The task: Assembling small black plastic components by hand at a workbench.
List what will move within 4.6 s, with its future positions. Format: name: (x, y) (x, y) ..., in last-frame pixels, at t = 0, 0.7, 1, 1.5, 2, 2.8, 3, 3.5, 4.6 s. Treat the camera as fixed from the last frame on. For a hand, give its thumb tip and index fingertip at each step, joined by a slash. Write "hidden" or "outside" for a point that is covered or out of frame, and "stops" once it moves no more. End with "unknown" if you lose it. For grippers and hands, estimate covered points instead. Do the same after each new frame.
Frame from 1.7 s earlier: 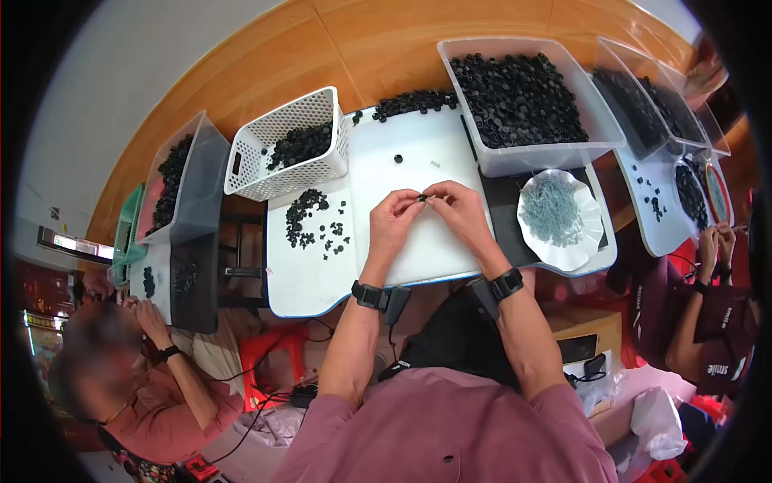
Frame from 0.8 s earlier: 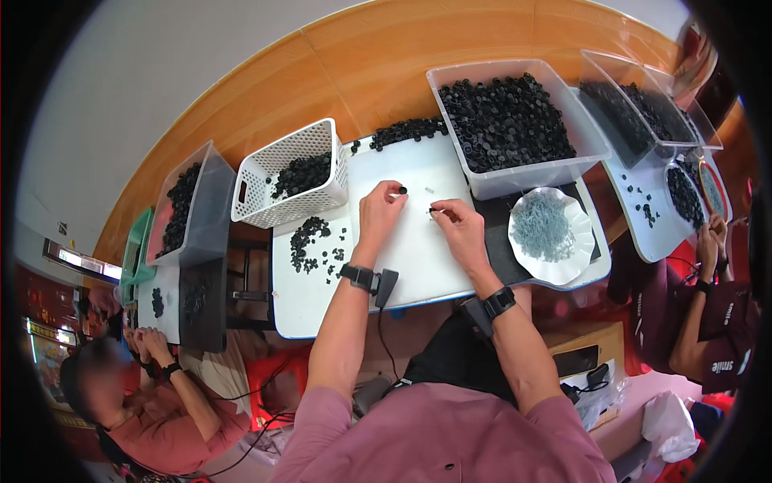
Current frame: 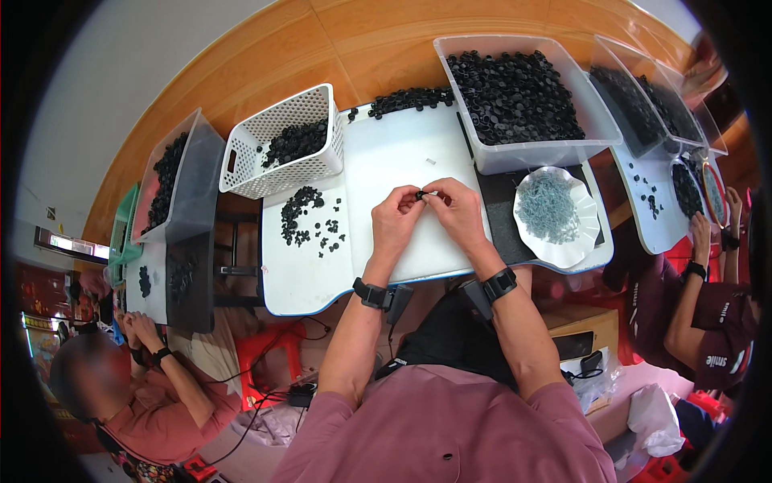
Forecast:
left hand: (423, 200)/(417, 189) (423, 201)/(417, 188) (423, 202)/(417, 190) (422, 202)/(416, 190) (418, 199)/(416, 194) (321, 138)/(312, 119) (403, 161)/(407, 149) (429, 165)/(431, 162) (435, 206)/(432, 194)
right hand: (427, 196)/(427, 189) (432, 195)/(429, 189) (432, 195)/(428, 189) (429, 200)/(423, 195) (428, 198)/(426, 183) (451, 179)/(452, 173) (453, 177)/(454, 172) (453, 179)/(454, 174) (560, 214)/(561, 200)

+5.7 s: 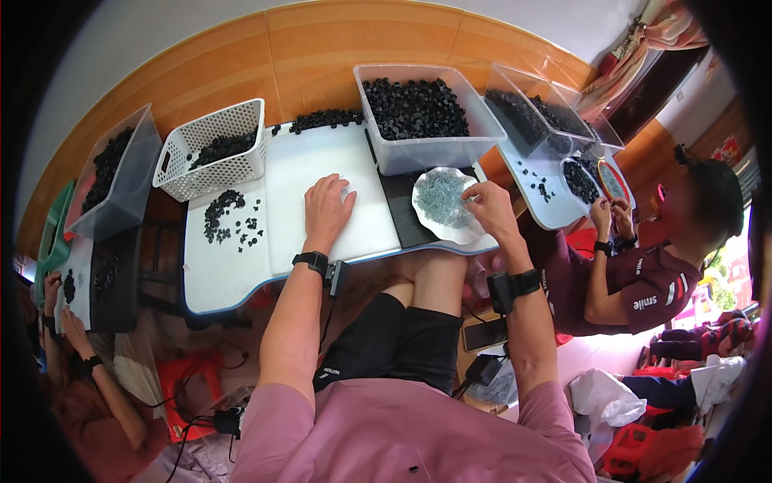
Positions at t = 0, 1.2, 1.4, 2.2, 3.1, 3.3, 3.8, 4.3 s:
bunch of small metal pins: (466, 199) (366, 199) stops
left hand: (353, 195)/(346, 185) (372, 213)/(359, 182) (364, 203)/(358, 183) (362, 201)/(353, 179) (373, 199)/(356, 174) (373, 199)/(354, 173) (388, 193)/(375, 171) (368, 183)/(360, 166)
right hand: (470, 206)/(466, 197) (382, 189)/(371, 184) (385, 185)/(375, 180) (376, 189)/(373, 185) (397, 141)/(397, 123) (394, 141)/(397, 128) (399, 140)/(401, 127) (403, 130)/(399, 122)

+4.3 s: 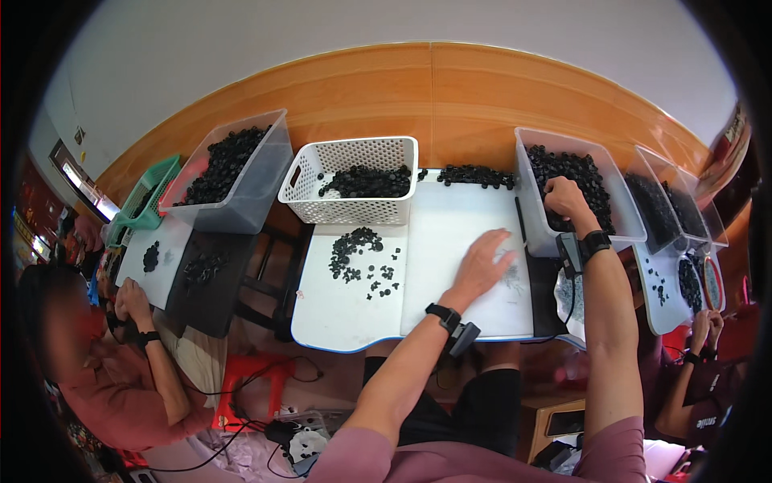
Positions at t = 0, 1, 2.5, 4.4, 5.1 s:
handful of black plastic caps: (549, 190) (460, 195) (459, 240) stops
left hand: (513, 259)/(508, 238) (473, 252)/(431, 218) (462, 238)/(439, 215) outside (457, 266)/(458, 260)
right hand: (550, 206)/(547, 196) (457, 210)/(456, 205) (480, 226)/(477, 213) (520, 287)/(519, 287) (519, 302)/(520, 299)

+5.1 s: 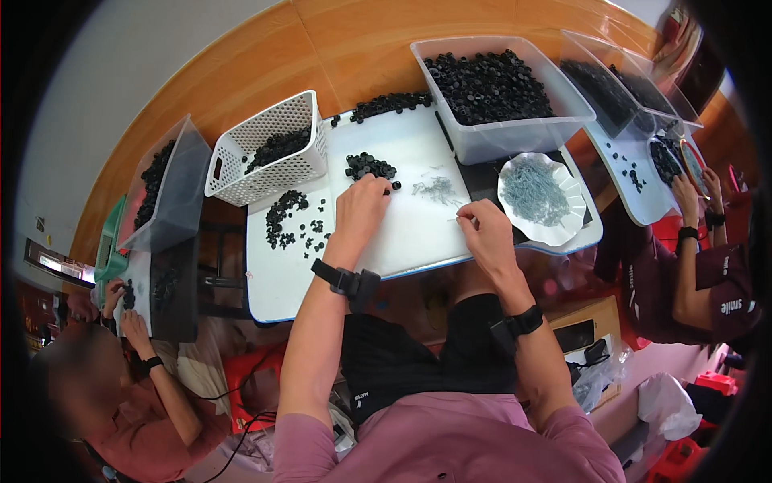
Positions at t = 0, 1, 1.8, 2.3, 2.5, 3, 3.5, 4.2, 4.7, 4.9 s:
small black plastic piece with metal pin: hidden (404, 213) (407, 216) (403, 216) (402, 217) (402, 212) (411, 210) stops
round black plastic cap: hidden hidden hidden hidden hidden hidden hidden (383, 206) (398, 210) (399, 213)
left hand: (387, 199)/(387, 192) (407, 220)/(402, 209) (409, 223)/(405, 210) (405, 220)/(399, 210) (403, 221)/(397, 211) (405, 218)/(397, 209) (410, 215)/(406, 204) (385, 213)/(374, 197) (398, 218)/(395, 207) (399, 219)/(394, 208)
right hand: (463, 219)/(462, 215) (419, 215)/(417, 209) (416, 216)/(415, 212) (409, 215)/(410, 212) (408, 216)/(409, 211) (413, 211)/(410, 206) (419, 209)/(415, 205) stops

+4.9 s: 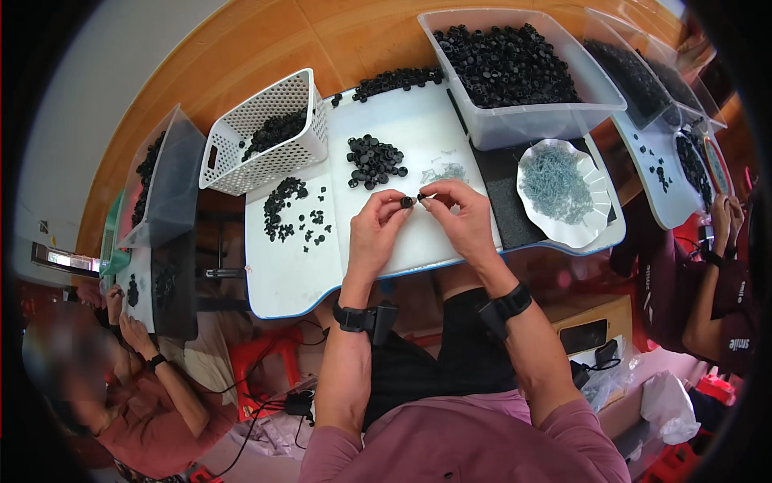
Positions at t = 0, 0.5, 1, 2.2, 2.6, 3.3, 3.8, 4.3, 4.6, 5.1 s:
round black plastic cap: (407, 202) (410, 203) (413, 202) (416, 205) (414, 204) (410, 199) (407, 196) (411, 195) (394, 188) (395, 190)
right hand: (428, 202)/(424, 191) (425, 205)/(420, 195) (424, 205)/(421, 197) (429, 205)/(423, 198) (426, 206)/(420, 202) (425, 211)/(413, 201) (437, 194)/(434, 186) (475, 197)/(476, 191) (482, 184)/(482, 180) (466, 188)/(466, 186)

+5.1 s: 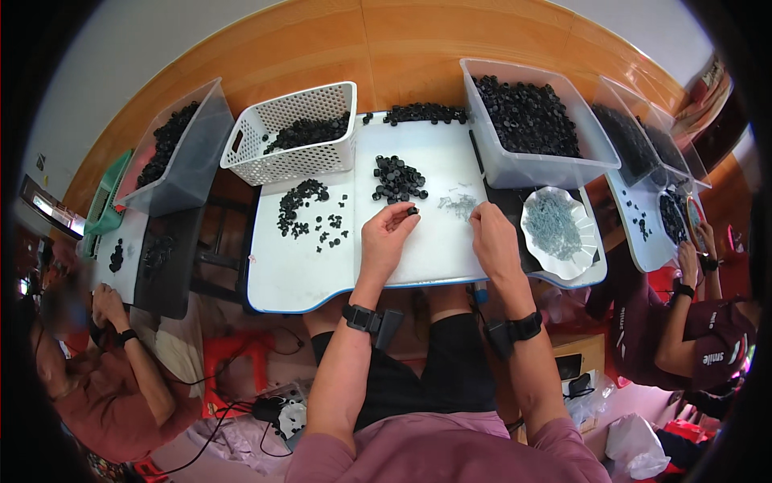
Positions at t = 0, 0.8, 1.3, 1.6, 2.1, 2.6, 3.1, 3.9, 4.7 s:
round black plastic cap: hidden hidden (373, 197) (410, 210) (427, 224) (430, 226) (430, 225) (431, 223) (454, 214)
left hand: (416, 218)/(413, 205) (357, 162)/(356, 150) (382, 203)/(379, 191) (407, 219)/(403, 210) (425, 230)/(421, 221) (428, 232)/(426, 221) (430, 232)/(427, 221) (429, 233)/(426, 221) (406, 218)/(403, 202)
right hand: (475, 219)/(475, 217) (438, 222)/(442, 217) (438, 222)/(441, 217) (440, 221)/(440, 215) (439, 222)/(437, 215) (440, 227)/(438, 221) (438, 225)/(440, 221) (438, 228)/(436, 221) (465, 210)/(466, 201)

